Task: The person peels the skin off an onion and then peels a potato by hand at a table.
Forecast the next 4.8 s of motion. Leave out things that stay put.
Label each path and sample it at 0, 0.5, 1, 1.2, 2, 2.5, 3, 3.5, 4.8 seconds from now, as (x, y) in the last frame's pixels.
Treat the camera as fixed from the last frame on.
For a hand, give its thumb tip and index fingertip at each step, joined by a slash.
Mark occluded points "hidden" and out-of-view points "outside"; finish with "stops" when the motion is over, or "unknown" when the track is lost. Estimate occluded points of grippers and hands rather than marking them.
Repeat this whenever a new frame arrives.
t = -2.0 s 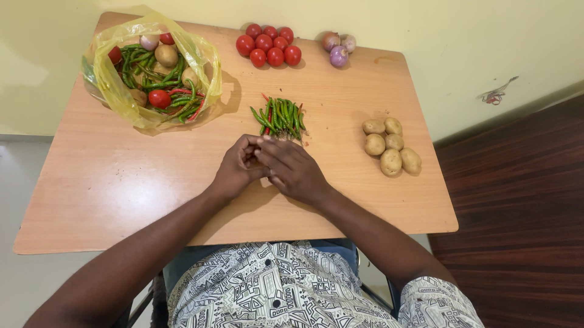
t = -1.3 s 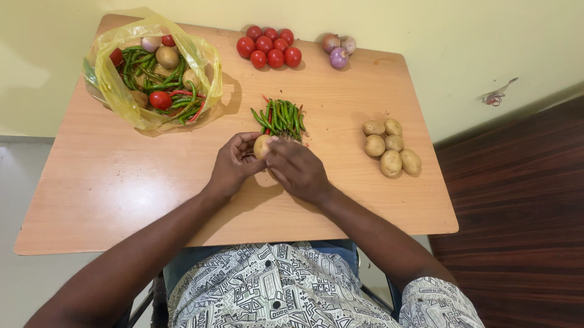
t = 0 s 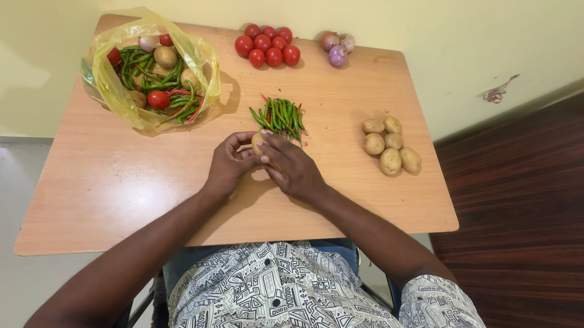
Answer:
large oblong potato: (261, 146) (260, 147) (262, 147) (270, 156) (271, 160) (273, 163) (270, 148) (266, 149) (261, 156)
left hand: (263, 155)/(258, 135) (261, 153)/(262, 140) (266, 157)/(265, 143) (267, 163)/(267, 146) (267, 161)/(263, 155) (275, 178)/(266, 151) (263, 156)/(265, 134) (267, 162)/(263, 142) (267, 163)/(262, 147)

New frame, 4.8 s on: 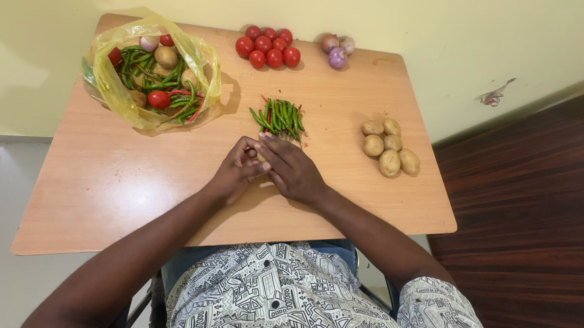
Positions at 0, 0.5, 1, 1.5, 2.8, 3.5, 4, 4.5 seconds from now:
left hand: (268, 164)/(263, 148) (269, 168)/(257, 143) (269, 167)/(261, 141) (268, 163)/(267, 139) (260, 148)/(266, 141) (268, 163)/(264, 142) (267, 159)/(260, 148) (271, 169)/(262, 147)
right hand: (265, 170)/(260, 141) (269, 172)/(262, 150) (267, 173)/(272, 131) (265, 171)/(271, 133) (269, 167)/(270, 135) (265, 169)/(270, 135) (267, 164)/(265, 144) (270, 170)/(263, 150)

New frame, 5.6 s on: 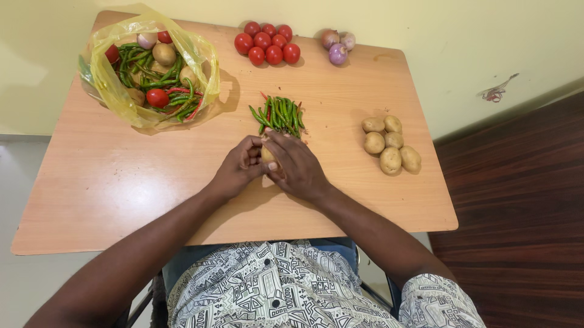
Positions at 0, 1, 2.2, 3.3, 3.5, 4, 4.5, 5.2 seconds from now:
large oblong potato: (269, 158) (358, 111) (389, 125) stops
small yellowish potato: (187, 76) (187, 76) (187, 76) (210, 65) (204, 59) (233, 133) (245, 137) (272, 151)
left hand: (274, 166)/(272, 146) (270, 160)/(271, 153) (321, 160)/(319, 156) (288, 167)/(286, 162) (255, 146)/(260, 136) (228, 135)/(239, 132) (237, 137)/(238, 137) (269, 159)/(266, 146)
right hand: (265, 166)/(266, 137) (341, 121)/(353, 97) (324, 122)/(327, 113) (220, 76)/(214, 55) (209, 75)/(207, 44) (237, 150)/(235, 120) (254, 155)/(254, 124) (265, 163)/(268, 126)

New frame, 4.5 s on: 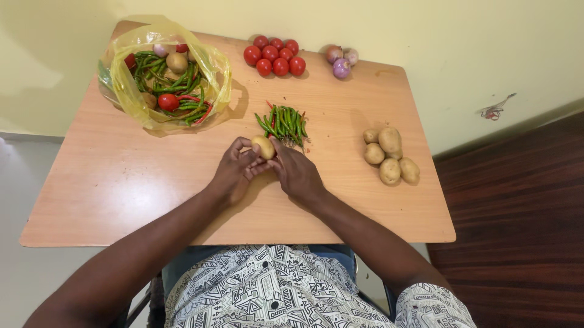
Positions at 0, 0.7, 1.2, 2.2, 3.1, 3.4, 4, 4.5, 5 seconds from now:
small yellowish potato: (263, 148) (299, 163) (299, 165) (299, 154) (303, 162) (297, 158) (299, 162) (301, 160) (299, 154)
left hand: (255, 147)/(255, 147) (284, 170)/(281, 157) (286, 172)/(287, 160) (282, 163)/(279, 149) (286, 168)/(288, 156) (285, 169)/(284, 158) (286, 176)/(281, 160) (285, 172)/(284, 157) (279, 163)/(275, 145)
right hand: (269, 166)/(272, 136) (280, 174)/(286, 139) (281, 176)/(285, 145) (284, 171)/(287, 142) (281, 178)/(285, 147) (282, 175)/(287, 149) (282, 179)/(280, 146) (280, 175)/(286, 142) (284, 171)/(287, 144)

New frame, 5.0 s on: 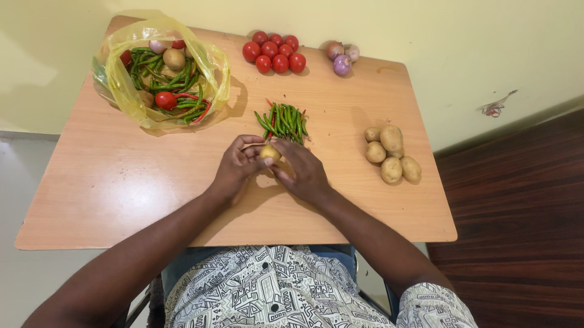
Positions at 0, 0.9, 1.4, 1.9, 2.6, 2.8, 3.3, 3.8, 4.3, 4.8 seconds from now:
left hand: (267, 160)/(262, 142) (266, 157)/(261, 140) (266, 158)/(266, 149) (266, 159)/(265, 143) (273, 172)/(264, 142) (274, 172)/(276, 150) (274, 173)/(273, 149) stops
right hand: (271, 168)/(273, 141) (269, 170)/(272, 137) (270, 170)/(274, 136) (272, 169)/(275, 138) (271, 173)/(271, 142) (267, 173)/(271, 146) (269, 172)/(273, 139) (272, 170)/(265, 151) (272, 171)/(268, 149) (270, 170)/(273, 140)

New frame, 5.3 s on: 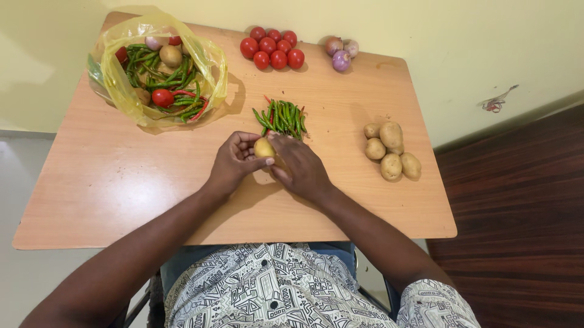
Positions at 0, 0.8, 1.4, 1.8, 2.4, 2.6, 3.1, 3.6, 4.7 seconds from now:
right hand: (269, 169)/(269, 137) (269, 166)/(271, 137) (271, 169)/(263, 145) (270, 168)/(267, 144) (268, 169)/(263, 147) (270, 168)/(267, 139) (269, 166)/(270, 137) (269, 172)/(262, 150) (268, 167)/(272, 136)

